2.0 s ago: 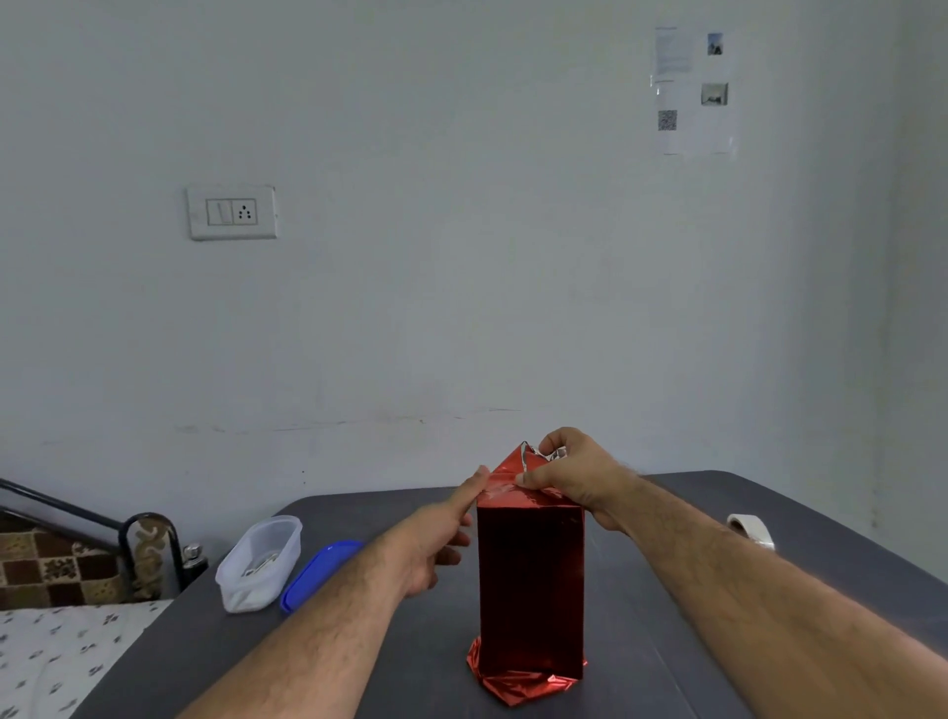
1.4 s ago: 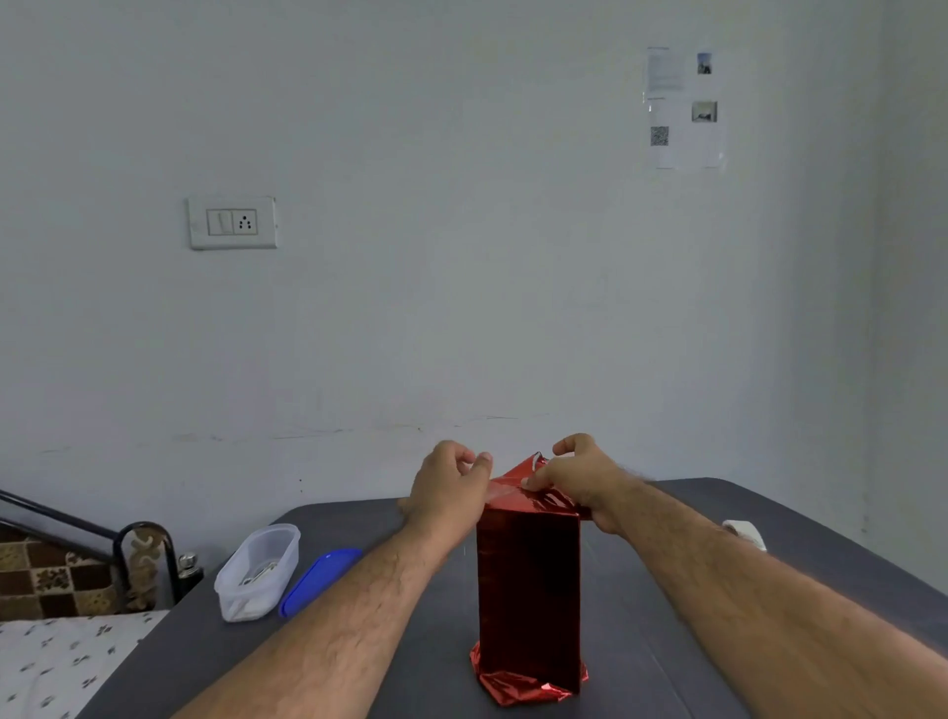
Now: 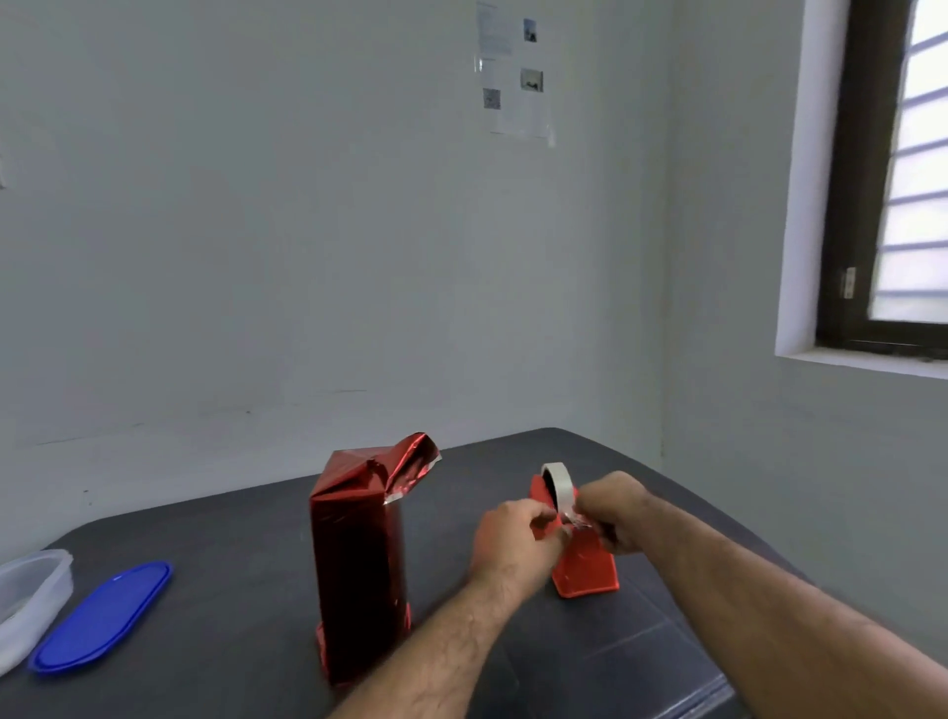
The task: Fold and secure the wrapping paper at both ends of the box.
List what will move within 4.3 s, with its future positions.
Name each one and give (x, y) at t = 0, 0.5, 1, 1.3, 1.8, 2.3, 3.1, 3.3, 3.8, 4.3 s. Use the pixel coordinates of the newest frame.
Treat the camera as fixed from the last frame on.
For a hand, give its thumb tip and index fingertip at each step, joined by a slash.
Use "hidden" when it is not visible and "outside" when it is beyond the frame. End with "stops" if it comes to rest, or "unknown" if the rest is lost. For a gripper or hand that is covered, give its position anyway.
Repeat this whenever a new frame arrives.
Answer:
piece of clear tape: hidden hidden hidden hidden (583, 540) (555, 492) (424, 367) (365, 393) (330, 461) (334, 466)
left hand: (567, 526)/(557, 511) (583, 540)/(575, 533) (585, 542)/(572, 528) (588, 544)/(574, 527) (580, 580)/(566, 528) (561, 552)/(571, 525) (422, 378)/(414, 367) (356, 414)/(336, 395) (305, 471)/(309, 465) (317, 482)/(310, 469)
right hand: (597, 518)/(586, 516) (590, 520)/(586, 511) (597, 535)/(597, 539) (588, 526)/(596, 542) (581, 534)/(598, 540) (550, 485)/(564, 491) (422, 357)/(435, 370) (395, 358)/(424, 388) (340, 457)/(370, 451) (355, 477)/(383, 459)

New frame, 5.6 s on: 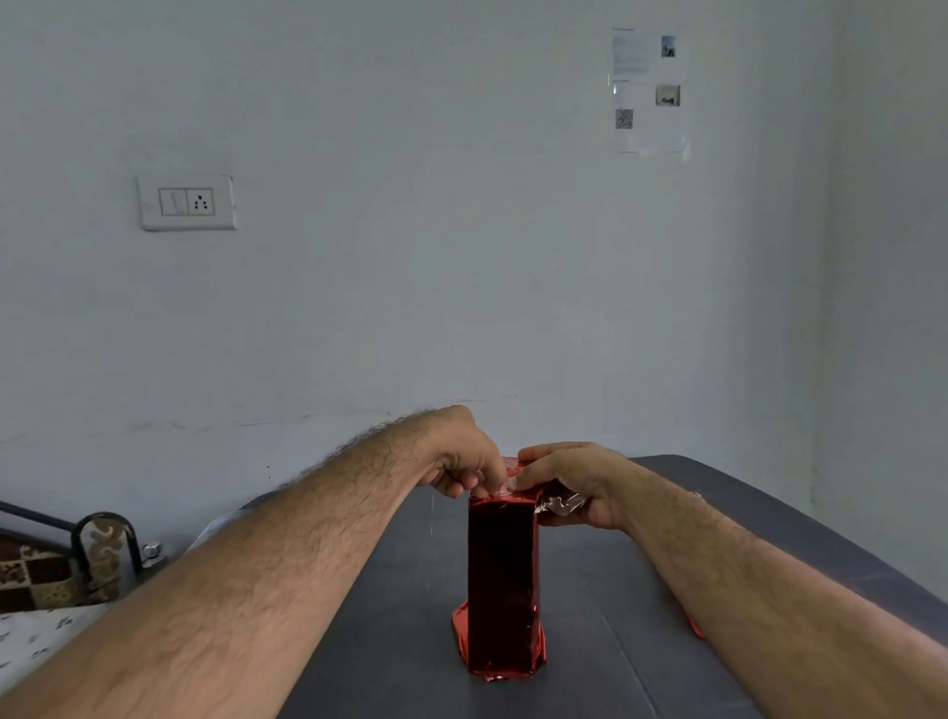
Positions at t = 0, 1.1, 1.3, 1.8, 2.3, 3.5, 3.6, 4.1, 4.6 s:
box wrapped in red foil paper: (504, 575) (501, 573) (501, 573) (496, 569) (486, 556) (502, 524) stops
left hand: (490, 493)/(490, 482) (474, 510)/(464, 495) (491, 465)/(481, 454) (508, 520)/(503, 479) (445, 477)/(479, 456) (671, 552)/(659, 543) (701, 570)/(679, 556) (730, 596)/(705, 571) (716, 608)/(710, 578)
right hand: (515, 499)/(515, 466) (510, 499)/(513, 468) (511, 491)/(518, 466) (548, 433)/(542, 439) (584, 456)/(564, 438) (730, 552)/(730, 551) (732, 551)/(733, 550) (738, 546)/(739, 539) (743, 592)/(746, 590)

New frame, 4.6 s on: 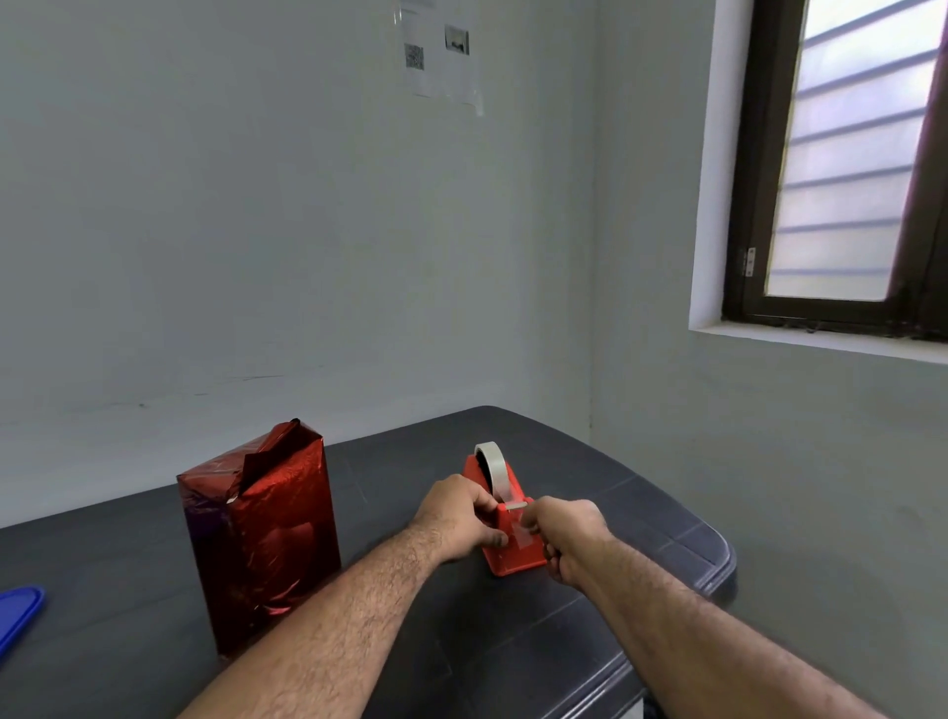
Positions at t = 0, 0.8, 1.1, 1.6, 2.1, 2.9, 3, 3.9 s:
box wrapped in red foil paper: (264, 540) (264, 540) (264, 540) (236, 564) (252, 553) (266, 554) stops
piece of clear tape: (521, 531) (425, 343) (274, 312) (195, 407) (161, 383) (202, 347) (204, 343) (187, 356)
left hand: (507, 547)/(502, 520) (431, 383)/(436, 385) (248, 331)/(263, 332) (225, 493)/(191, 416) (221, 464)/(158, 386) (254, 449)/(208, 351) (260, 440)/(211, 347) (269, 433)/(193, 356)
right hand: (528, 526)/(530, 523) (426, 362)/(432, 358) (312, 291)/(319, 335) (289, 449)/(284, 372) (314, 464)/(316, 395) (297, 445)/(293, 389) (282, 446)/(302, 385) (310, 453)/(308, 397)

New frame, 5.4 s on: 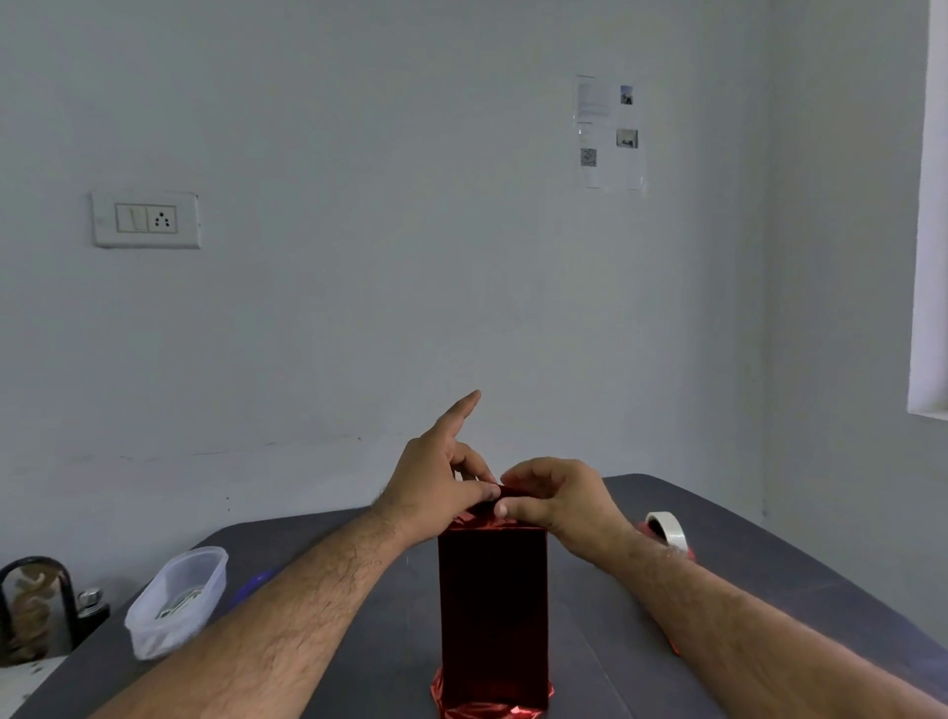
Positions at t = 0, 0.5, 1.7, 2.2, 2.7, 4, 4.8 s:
piece of clear tape: hidden hidden (455, 490) (480, 497) (482, 501) (484, 506) hidden
left hand: (501, 490)/(477, 389) (504, 499)/(466, 395) (453, 483)/(462, 495) (465, 512)/(481, 506) (465, 522)/(476, 508) (480, 494)/(475, 505) (486, 526)/(476, 518)
right hand: (491, 509)/(503, 479) (489, 543)/(491, 498) (517, 537)/(496, 502) (517, 535)/(498, 509) stops

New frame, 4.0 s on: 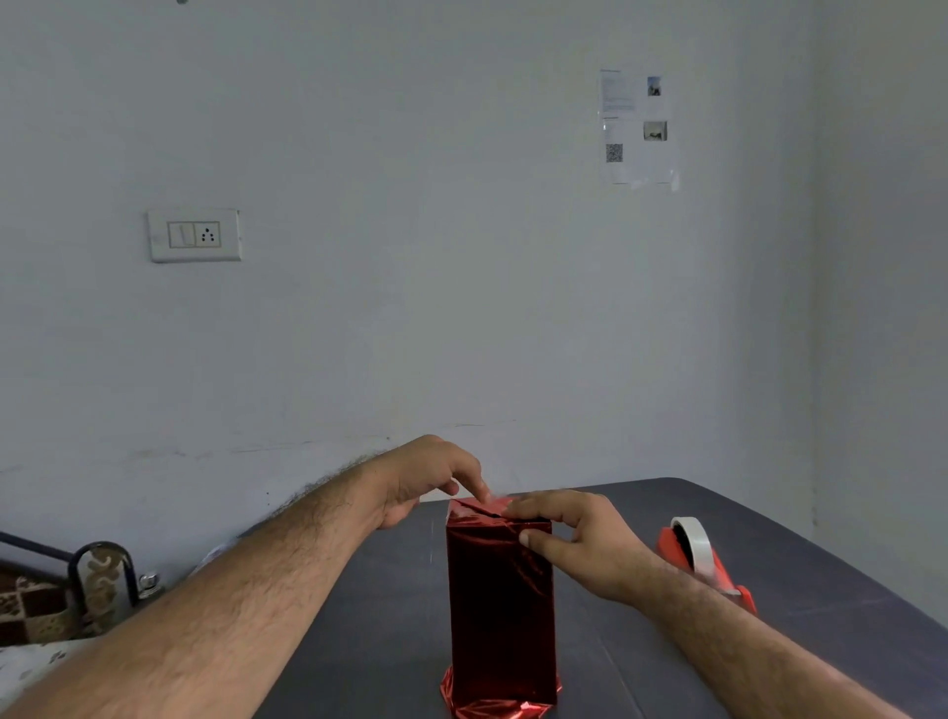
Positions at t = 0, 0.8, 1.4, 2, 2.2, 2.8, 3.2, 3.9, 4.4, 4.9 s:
box wrapped in red foil paper: (502, 611) (502, 611) (500, 611) (498, 611) (500, 610) (497, 612) (498, 601) (503, 588) (516, 532) (514, 558)
left hand: (487, 492)/(483, 504) (494, 524)/(484, 516) (499, 506)/(479, 505) (486, 524)/(489, 499) (481, 507)/(511, 475) (496, 533)/(500, 499) (492, 577)/(456, 475) (471, 536)/(464, 554) (497, 556)/(509, 587) (505, 547)/(465, 488)
right hand: (529, 532)/(509, 508) (524, 535)/(508, 508) (526, 535)/(510, 514) (525, 537)/(520, 520) (525, 537)/(530, 522) (520, 531)/(511, 510) (520, 529)/(530, 506) (487, 552)/(555, 536) (530, 533)/(600, 539) (529, 544)/(570, 489)

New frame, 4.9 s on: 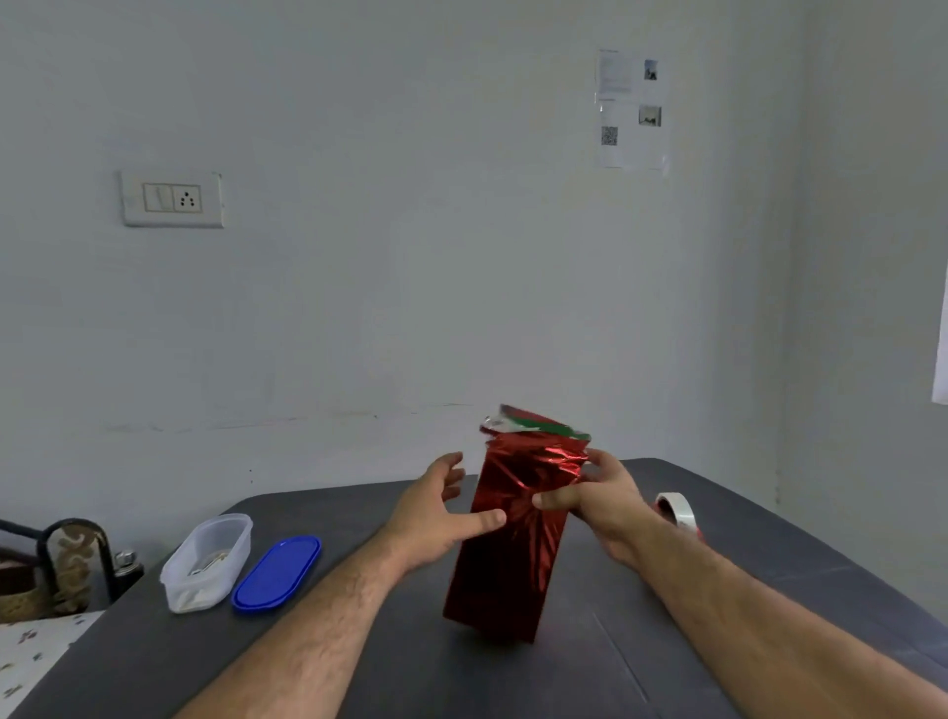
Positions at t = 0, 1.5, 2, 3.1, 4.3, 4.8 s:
box wrapped in red foil paper: (514, 529) (500, 553) (492, 562) (517, 542) (523, 533) (523, 533)
left hand: (508, 518)/(465, 463) (461, 445)/(461, 439) (539, 447)/(511, 454) (507, 355)/(500, 368) (492, 482)/(454, 446) (678, 567)/(681, 560)
right hand: (531, 516)/(567, 464) (483, 404)/(531, 387) (518, 540)/(571, 426) (518, 520)/(562, 457) (597, 432)/(582, 442) (716, 532)/(734, 558)

